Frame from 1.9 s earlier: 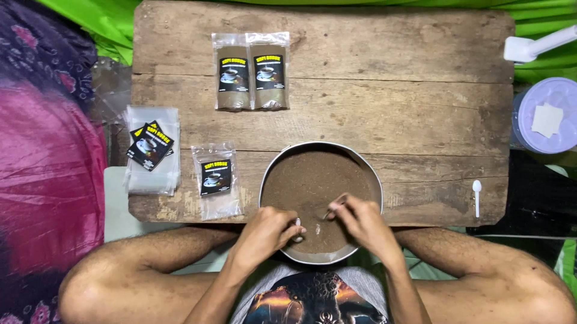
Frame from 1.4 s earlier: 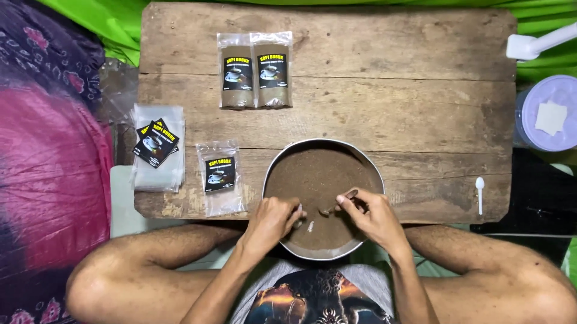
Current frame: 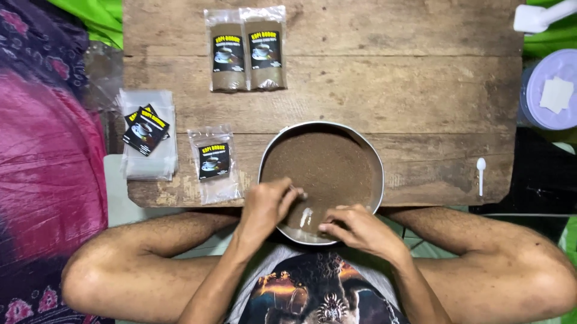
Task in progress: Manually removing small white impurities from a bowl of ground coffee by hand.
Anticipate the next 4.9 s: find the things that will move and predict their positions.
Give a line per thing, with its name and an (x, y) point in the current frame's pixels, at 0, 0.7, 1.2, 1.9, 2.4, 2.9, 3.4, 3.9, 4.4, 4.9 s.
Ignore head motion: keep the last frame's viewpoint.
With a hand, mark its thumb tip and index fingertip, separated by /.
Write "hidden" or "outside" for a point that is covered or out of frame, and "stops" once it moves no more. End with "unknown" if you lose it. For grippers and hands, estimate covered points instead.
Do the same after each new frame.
metal spoon: (299, 195) (301, 219) (317, 218) (332, 207) (302, 219) (297, 207) (285, 206) (280, 198) (284, 187) (298, 204)
metal fork: (326, 225) (345, 202) (355, 207) (349, 197) (337, 197) (329, 200) (318, 213) (301, 221) (303, 226) (323, 218)
left hand: (299, 194)/(292, 195) (303, 214)/(299, 214) (319, 207)/(312, 211) (334, 206)/(325, 207) (304, 221)/(297, 218) (287, 208)/(287, 211) (276, 198)/(277, 200) (268, 187)/(273, 189) (270, 177)/(272, 178) (298, 201)/(290, 205)
right hand: (327, 228)/(326, 227) (352, 203)/(350, 204) (357, 205)/(356, 204) (360, 196)/(360, 195) (341, 200)/(341, 198) (330, 201)/(328, 201) (321, 214)/(319, 213) (308, 222)/(306, 221) (306, 232)/(308, 232) (328, 219)/(326, 217)

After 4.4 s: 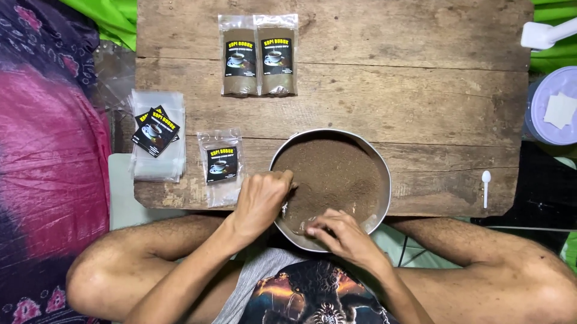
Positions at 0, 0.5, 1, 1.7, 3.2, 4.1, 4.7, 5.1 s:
metal spoon: (290, 189) (303, 207) (315, 232) (338, 214) (301, 192) (297, 173) (310, 166) (312, 175)
metal fork: (308, 229) (328, 221) (353, 204) (357, 220) (329, 196) (364, 177) (373, 171) (345, 183)
left hand: (276, 179)/(278, 180) (304, 204)/(295, 207) (315, 225)/(308, 223) (334, 209)/(327, 210) (303, 194)/(303, 190) (295, 182)/(298, 177) (308, 174)/(312, 167) (310, 180)/(314, 175)
right hand: (311, 235)/(313, 235) (333, 222)/(331, 220) (362, 205)/(360, 204) (363, 221)/(361, 221) (334, 203)/(327, 197) (373, 185)/(371, 183) (380, 184)/(378, 182) (355, 194)/(350, 189)

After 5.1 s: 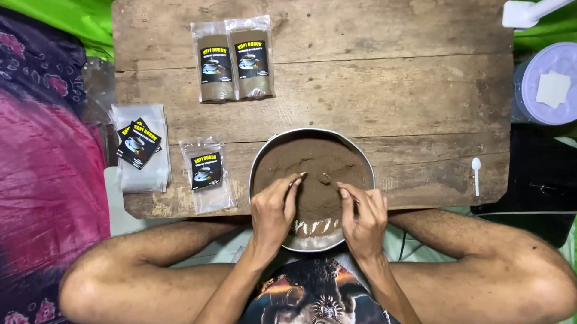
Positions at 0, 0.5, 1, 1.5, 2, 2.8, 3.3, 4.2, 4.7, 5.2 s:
metal spoon: (298, 178) (278, 187) (282, 196) (270, 184) (271, 192) (271, 182) (268, 187) (298, 175) (305, 193) (300, 196)
metal fork: (334, 184) (303, 184) (318, 194) (304, 188) (340, 172) (315, 191) (302, 173) (321, 183) (328, 196) (357, 183)
left hand: (296, 184)/(301, 178) (279, 190)/(281, 185) (280, 203)/(285, 196) (267, 204)/(273, 193) (270, 206)/(273, 198) (270, 200)/(274, 189) (269, 204)/(276, 191) (297, 189)/(301, 181) (303, 207)/(308, 199) (299, 210)/(303, 203)
right hand: (344, 194)/(339, 189) (307, 187)/(299, 182) (322, 200)/(319, 197) (312, 194)/(305, 190) (349, 182)/(343, 177) (319, 198)/(314, 194) (312, 183)/(306, 179) (328, 197)/(321, 193) (333, 200)/(329, 198) (369, 189)/(364, 186)

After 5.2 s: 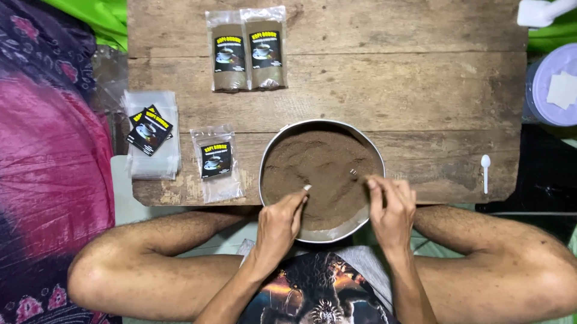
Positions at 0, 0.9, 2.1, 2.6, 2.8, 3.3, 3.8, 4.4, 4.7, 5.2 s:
metal spoon: (306, 189) (312, 181) (297, 191) (279, 179) (283, 211) (284, 165) (283, 171) (301, 178) (300, 186) (292, 190)
metal fork: (362, 178) (335, 194) (335, 197) (333, 181) (357, 202) (354, 169) (332, 168) (363, 174) (363, 187) (360, 186)
left hand: (304, 203)/(308, 197) (309, 194)/(316, 187) (294, 204)/(298, 193) (276, 191)/(279, 177) (279, 218)/(281, 213) (279, 180)/(286, 168) (281, 183)/(287, 173) (296, 189)/(302, 177) (295, 199)/(299, 191) (290, 197)/(294, 192)
right hand: (374, 185)/(370, 182) (339, 202)/(336, 200) (340, 201)/(337, 195) (339, 190)/(338, 183) (361, 202)/(363, 197) (365, 173)/(361, 169) (344, 171)/(339, 169) (378, 173)/(370, 171) (372, 195)/(366, 191) (362, 190)/(360, 186)

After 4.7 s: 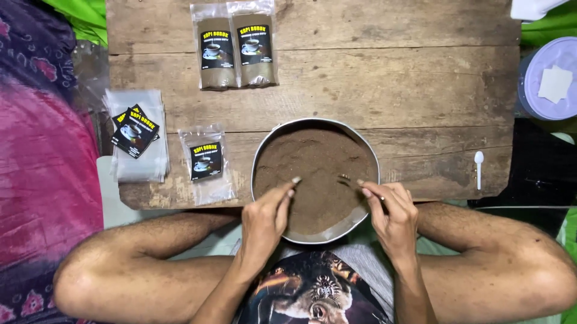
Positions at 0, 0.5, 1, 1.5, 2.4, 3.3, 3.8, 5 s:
metal spoon: (294, 182) (286, 186) (313, 183) (322, 179) (300, 183) (297, 196) (284, 200) (302, 193)
metal fork: (358, 183) (354, 181) (334, 183) (349, 188) (347, 188) (322, 190) (351, 202) (327, 192)
left hand: (289, 196)/(293, 187) (284, 194)/(288, 188) (311, 191)/(317, 183) (316, 191)/(321, 182) (299, 194)/(303, 187) (297, 202)/(302, 196) (287, 210)/(287, 210) (305, 197)/(299, 207)
right hand: (368, 190)/(361, 187) (357, 185)/(355, 181) (340, 188)/(336, 184) (355, 190)/(352, 187) (351, 197)/(345, 192) (324, 194)/(322, 190) (354, 203)/(355, 202) (330, 192)/(328, 189)

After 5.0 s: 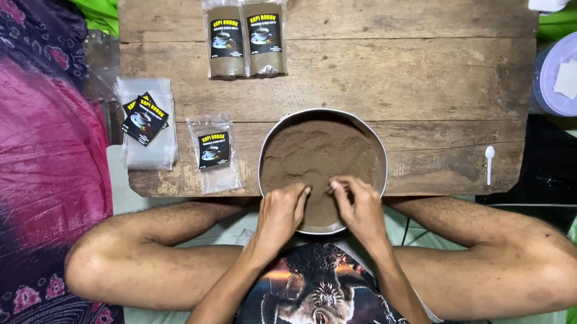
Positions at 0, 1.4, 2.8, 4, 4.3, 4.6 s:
metal spoon: (307, 188) (298, 181) (296, 166) (290, 152) (302, 169) (325, 165)
metal fork: (332, 187) (328, 178) (361, 169) (358, 166) (361, 168) (348, 168)
left hand: (309, 192)/(304, 202) (299, 186)/(303, 179) (292, 180)/(295, 170) (286, 168)/(291, 157) (298, 179)/(301, 170) (321, 171)/(324, 161)
right hand: (334, 187)/(332, 184) (331, 176)/(328, 172) (368, 173)/(364, 169) (366, 173)/(361, 168) (372, 173)/(368, 168) (360, 168)/(359, 165)

